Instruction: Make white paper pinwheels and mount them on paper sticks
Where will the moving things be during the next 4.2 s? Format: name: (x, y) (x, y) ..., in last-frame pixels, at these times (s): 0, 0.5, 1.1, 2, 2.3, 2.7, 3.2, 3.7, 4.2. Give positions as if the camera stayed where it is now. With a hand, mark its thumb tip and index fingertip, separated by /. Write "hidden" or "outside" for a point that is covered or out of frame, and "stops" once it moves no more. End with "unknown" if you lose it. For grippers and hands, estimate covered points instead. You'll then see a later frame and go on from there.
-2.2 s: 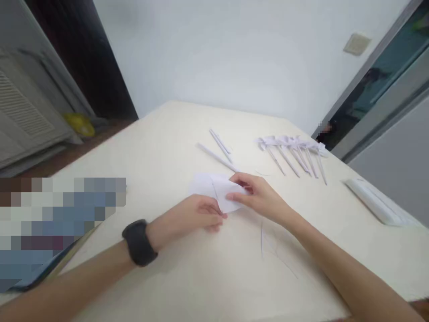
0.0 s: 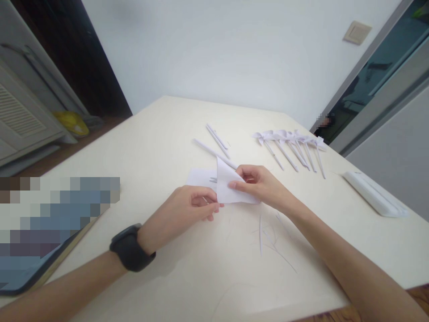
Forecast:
left hand: (221, 206)/(217, 214) (224, 206)/(219, 213) (218, 194)/(217, 204) (213, 184)/(212, 192) (214, 185)/(210, 194) (213, 184)/(210, 192) (214, 188)/(210, 196) stops
right hand: (231, 184)/(240, 188) (232, 184)/(241, 187) (236, 181)/(242, 185) (239, 175)/(244, 181) (238, 175)/(247, 182) (239, 175)/(246, 183) (241, 171)/(246, 178) (241, 170)/(242, 176) (243, 167)/(249, 175)

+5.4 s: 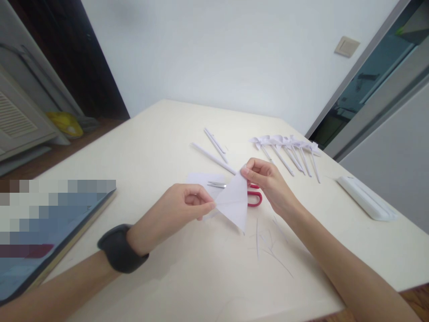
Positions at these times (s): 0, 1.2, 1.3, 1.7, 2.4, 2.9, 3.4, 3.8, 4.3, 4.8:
folded white paper sheet: (233, 203) (227, 182) (227, 181) (222, 176) (219, 170) (216, 166) (222, 176) (218, 197) (215, 218) (216, 216)
left hand: (217, 204)/(212, 212) (209, 189)/(203, 201) (208, 187)/(204, 200) (205, 184)/(199, 196) (203, 180)/(195, 194) (199, 177)/(196, 188) (206, 184)/(200, 194) (206, 185)/(202, 190) (216, 196)/(216, 200) (217, 201)/(218, 204)
right hand: (243, 169)/(249, 178) (237, 177)/(240, 181) (237, 176)/(240, 180) (236, 177)/(239, 184) (235, 179)/(237, 191) (232, 182)/(236, 188) (233, 178)/(242, 190) (232, 187)/(238, 190) (223, 202)/(228, 206) (222, 201)/(227, 203)

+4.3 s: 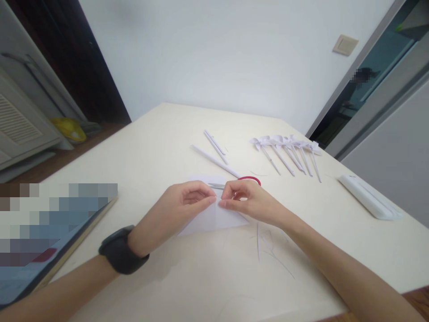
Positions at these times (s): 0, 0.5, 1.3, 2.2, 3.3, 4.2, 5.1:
folded white paper sheet: (214, 219) (216, 218) (214, 206) (211, 204) (200, 192) (186, 182) (188, 182)
red-handled scissors: (239, 184) (239, 184) (239, 184) (239, 184) (236, 190) (238, 178) (227, 197)
left hand: (216, 197)/(215, 202) (216, 202)/(218, 206) (210, 191)/(208, 177) (195, 170)/(203, 166) (214, 196)/(215, 190) (202, 184)/(205, 170) (202, 179)/(198, 161)
right hand: (222, 204)/(227, 207) (221, 203)/(227, 205) (229, 192)/(235, 196) (231, 197)/(237, 200) (230, 194)/(232, 200) (232, 190)/(239, 185) (221, 205)/(229, 207)

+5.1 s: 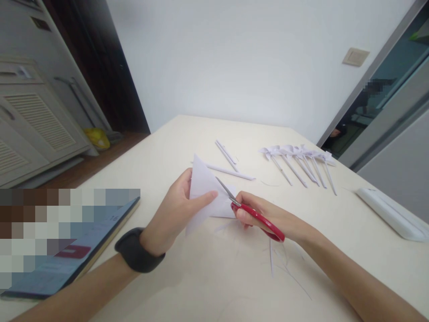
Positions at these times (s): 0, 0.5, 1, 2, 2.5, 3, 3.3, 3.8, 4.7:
folded white paper sheet: (206, 191) (206, 192) (205, 192) (205, 194) (204, 193) (205, 195) (207, 194) (207, 197) (212, 201)
left hand: (219, 189)/(215, 172) (219, 189)/(217, 174) (219, 191)/(217, 174) (219, 192)/(220, 176) (217, 192)/(220, 175) (218, 193)/(221, 177) (216, 186)/(223, 177) (218, 192)/(223, 185) (223, 195)/(225, 192)

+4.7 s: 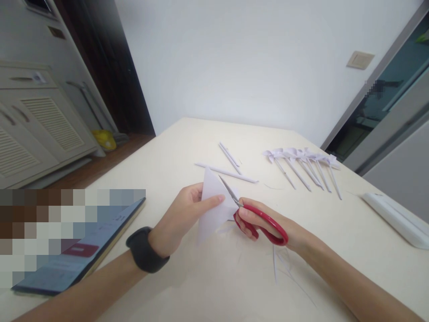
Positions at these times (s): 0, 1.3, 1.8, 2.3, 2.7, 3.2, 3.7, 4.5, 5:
folded white paper sheet: (215, 203) (214, 203) (213, 204) (212, 203) (215, 214) (215, 214) (214, 209) (216, 217) (216, 219)
left hand: (227, 197)/(229, 194) (224, 196)/(227, 193) (224, 195)/(228, 190) (222, 193)/(228, 184) (225, 196)/(231, 193) (227, 197)/(231, 196) (221, 189)/(231, 190) (224, 194)/(232, 197) (225, 195)/(231, 201)
right hand: (242, 211)/(247, 225) (237, 216)/(248, 226) stops

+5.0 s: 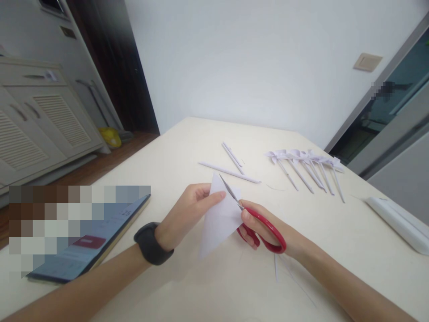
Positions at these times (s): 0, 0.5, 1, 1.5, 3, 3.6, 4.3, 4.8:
folded white paper sheet: (219, 217) (223, 219) (222, 220) (222, 221) (228, 230) (225, 232) (232, 233) (217, 233)
red-handled scissors: (246, 212) (246, 211) (246, 211) (246, 211) (246, 211) (245, 214) (244, 204) (250, 194)
left hand: (228, 194)/(234, 200) (226, 191)/(232, 198) (226, 190)/(228, 204) (224, 190)/(228, 203) (227, 193)/(230, 206) (228, 193)/(229, 206) (234, 201)/(235, 206) (227, 190)/(232, 194)
right hand: (241, 214)/(246, 230) (239, 213)/(248, 229) (239, 214)/(249, 229) (240, 213)/(247, 234) (239, 215)/(249, 229) (238, 218)/(246, 238) (237, 225)/(245, 211) (244, 208)/(249, 204)

